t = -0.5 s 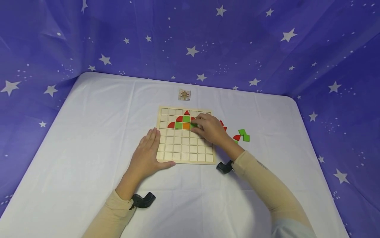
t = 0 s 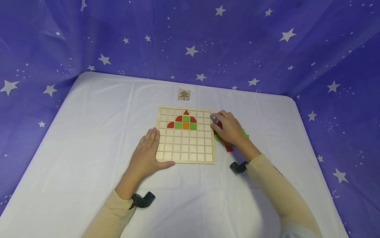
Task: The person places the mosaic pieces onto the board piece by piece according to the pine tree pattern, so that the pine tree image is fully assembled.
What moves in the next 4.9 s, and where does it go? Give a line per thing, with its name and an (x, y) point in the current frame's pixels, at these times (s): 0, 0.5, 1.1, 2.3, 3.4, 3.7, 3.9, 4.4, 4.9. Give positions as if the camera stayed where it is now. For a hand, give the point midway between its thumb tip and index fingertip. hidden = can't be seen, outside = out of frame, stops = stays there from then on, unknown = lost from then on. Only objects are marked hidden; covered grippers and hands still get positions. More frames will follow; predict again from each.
right hand: (210, 120) (219, 121) stops

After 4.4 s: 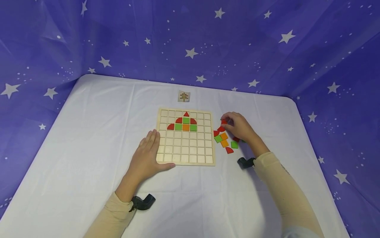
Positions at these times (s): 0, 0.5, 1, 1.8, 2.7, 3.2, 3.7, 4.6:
red quarter-circle tile: (224, 122) (224, 122) (208, 126) (201, 128) stops
right hand: (221, 123) (220, 123) (204, 128) (196, 129) (197, 128) (197, 127) (197, 128) (210, 128)

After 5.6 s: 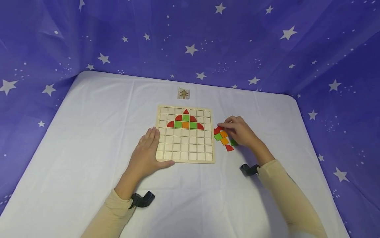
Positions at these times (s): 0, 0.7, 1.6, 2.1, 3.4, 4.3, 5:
red quarter-circle tile: (220, 128) (226, 123) (226, 124) (225, 125) (177, 134) stops
right hand: (221, 128) (226, 127) (225, 126) (224, 125) (174, 136) stops

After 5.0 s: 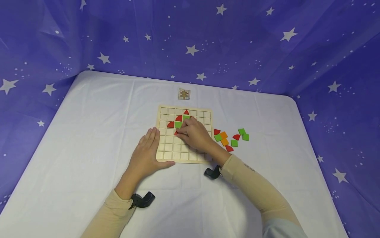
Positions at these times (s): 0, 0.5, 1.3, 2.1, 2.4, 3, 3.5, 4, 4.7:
green square tile: (246, 137) (246, 137) hidden (247, 136) (246, 135) (246, 135) (229, 131) (194, 131) (185, 133)
right hand: (175, 134) (179, 132) (224, 133) (244, 133) (244, 135) (245, 136) (228, 133) (192, 133) (182, 136)

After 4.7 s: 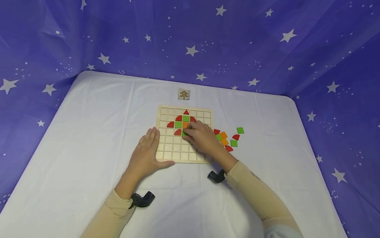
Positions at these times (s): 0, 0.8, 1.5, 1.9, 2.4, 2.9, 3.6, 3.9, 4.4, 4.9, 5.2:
right hand: (182, 136) (182, 135) (182, 135) (185, 134) (213, 128) (215, 131) (216, 127) stops

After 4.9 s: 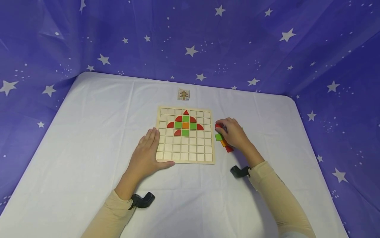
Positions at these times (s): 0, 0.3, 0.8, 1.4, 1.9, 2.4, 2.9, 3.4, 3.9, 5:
red quarter-circle tile: (218, 126) (217, 126) (217, 125) (214, 124) (195, 134) (193, 134) stops
right hand: (215, 127) (215, 127) (214, 126) (212, 126) (193, 136) (189, 136) (190, 136) (189, 136) (191, 135) (193, 136)

